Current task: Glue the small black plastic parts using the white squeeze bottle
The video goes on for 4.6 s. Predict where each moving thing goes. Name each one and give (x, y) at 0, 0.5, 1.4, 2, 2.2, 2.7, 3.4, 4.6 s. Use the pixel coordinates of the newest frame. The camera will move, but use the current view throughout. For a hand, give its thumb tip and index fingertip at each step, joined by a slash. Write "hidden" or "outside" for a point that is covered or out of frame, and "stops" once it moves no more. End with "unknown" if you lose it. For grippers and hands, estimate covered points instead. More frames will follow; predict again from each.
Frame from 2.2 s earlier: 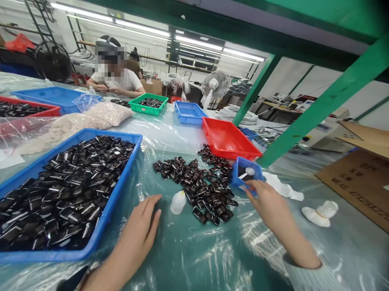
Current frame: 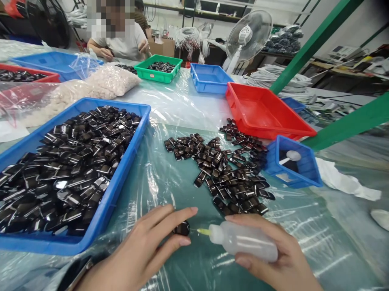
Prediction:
white squeeze bottle: (244, 241) (241, 245) (240, 245) (242, 240) (243, 241) (240, 239) (245, 222) (197, 197)
small black plastic part: (181, 228) (184, 238) (184, 240) (187, 232) (188, 234) (188, 235) (166, 198) (177, 222)
left hand: (186, 235)/(199, 210) (192, 247)/(200, 217) (194, 250)/(198, 227) (183, 238)/(196, 218) (183, 239)/(197, 219) (181, 242)/(196, 221) (165, 204)/(177, 192) (172, 217)/(179, 238)
right hand: (229, 250)/(229, 221) (228, 264)/(225, 226) (227, 264)/(224, 228) (227, 258)/(227, 223) (230, 259)/(228, 223) (231, 255)/(227, 223) (233, 228)/(229, 204) (200, 233)/(196, 239)

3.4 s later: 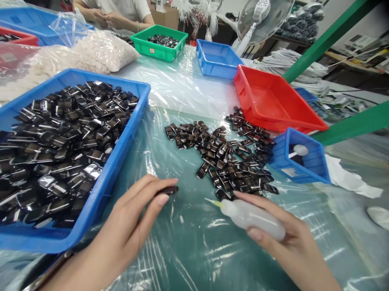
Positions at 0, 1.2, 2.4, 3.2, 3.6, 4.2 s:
white squeeze bottle: (253, 218) (201, 190) (201, 190) (225, 201) (227, 208) (247, 209)
small black plastic part: (168, 191) (180, 217) hidden hidden hidden hidden
small black plastic part: hidden hidden hidden hidden (186, 178) (175, 207)
left hand: (167, 197)/(179, 184) (174, 212)/(182, 233) unknown
right hand: (239, 223)/(236, 198) (205, 229)/(201, 236) (212, 209)/(236, 181) (221, 208)/(227, 192) (222, 213)/(226, 195) (244, 210)/(237, 187)

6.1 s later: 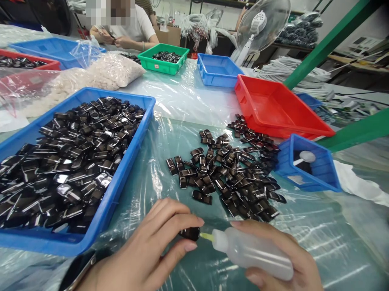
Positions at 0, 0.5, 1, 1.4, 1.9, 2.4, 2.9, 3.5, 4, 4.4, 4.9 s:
white squeeze bottle: (253, 252) (255, 255) (254, 255) (254, 253) (254, 245) (253, 244) (253, 241) (221, 205) stops
small black plastic part: (190, 233) (191, 240) (191, 242) (187, 236) (192, 228) (192, 230) (190, 223) (164, 190) (177, 216) (189, 250) (198, 263)
left hand: (190, 242)/(203, 228) (191, 247)/(205, 234) (194, 251)/(205, 235) (198, 245)/(202, 223) (185, 234)/(202, 211) (187, 237)/(202, 214) (181, 226)/(198, 208) (162, 194)/(172, 185) (171, 221)/(190, 214) (185, 262)/(202, 236) (190, 265)/(208, 246)
right hand: (247, 266)/(235, 227) (244, 269)/(234, 231) (247, 265)/(236, 232) (245, 266)/(235, 229) (249, 261)/(238, 224) (247, 257)/(237, 223) (251, 249)/(239, 222) (224, 212)/(233, 192) (196, 228)/(181, 224) (214, 255)/(211, 261) (212, 265)/(202, 245)

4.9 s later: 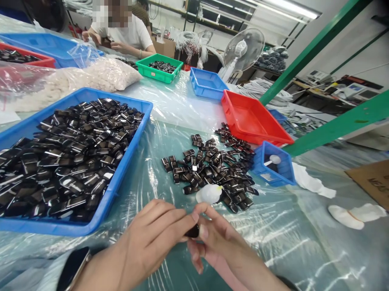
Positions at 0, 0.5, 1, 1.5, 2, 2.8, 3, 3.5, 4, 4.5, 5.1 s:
white squeeze bottle: (209, 194) (209, 194) (219, 196) (222, 204) (235, 222) (234, 232) (234, 233) (234, 233) (235, 229) (237, 228) (237, 226)
small black plastic part: hidden hidden hidden (173, 209) (174, 201) (182, 221) (183, 222) (183, 221) (182, 222) (184, 222) (187, 219)
left hand: (185, 235)/(199, 220) (142, 175)/(142, 146) (173, 181)/(175, 187) (182, 207)/(176, 213) (179, 203)/(184, 194) (186, 226)/(192, 214) (186, 226)/(193, 214) (188, 232)/(195, 209) (189, 231)/(190, 215) (185, 224)/(192, 219) (179, 221)/(191, 207)
right hand: (203, 229)/(195, 220) (214, 201)/(231, 177) (215, 200)/(218, 187) (216, 207)/(218, 189) (225, 227)/(227, 207) (227, 246)/(220, 213) (226, 249)/(221, 216) (224, 250)/(222, 216) (226, 244)/(222, 213) (234, 241)/(223, 214) (231, 239)/(224, 211)

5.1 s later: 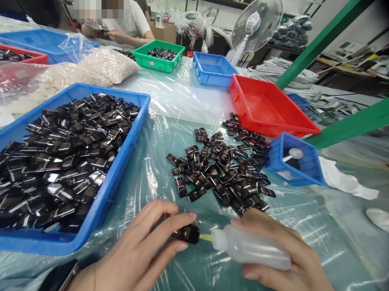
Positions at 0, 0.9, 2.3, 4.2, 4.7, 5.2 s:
white squeeze bottle: (252, 247) (247, 245) (213, 207) (213, 207) (214, 207) (238, 213)
small black plastic part: (187, 234) (184, 233) (155, 193) outside hidden hidden
left hand: (177, 237)/(192, 218) (180, 240)/(191, 220) (156, 197)/(166, 187) outside/(208, 276) (147, 215)/(155, 197) (182, 200)/(181, 207)
right hand: (243, 264)/(233, 226) (234, 260)/(232, 225) (186, 218)/(174, 210) outside/(183, 281) (216, 217)/(223, 189) (239, 220)/(238, 199)

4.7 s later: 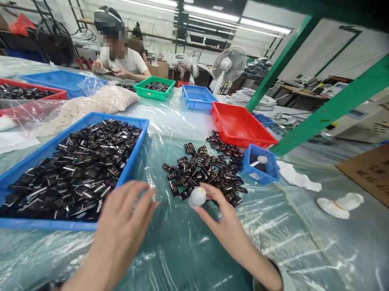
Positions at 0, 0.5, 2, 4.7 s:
white squeeze bottle: (198, 197) (214, 200) (226, 209) (212, 220)
left hand: (151, 199)/(156, 188) (175, 199)/(175, 204) (137, 287)/(145, 232) (180, 230)/(186, 216)
right hand: (200, 205)/(203, 184) (215, 204)/(215, 191) (229, 212)/(227, 200) (214, 230)/(206, 206)

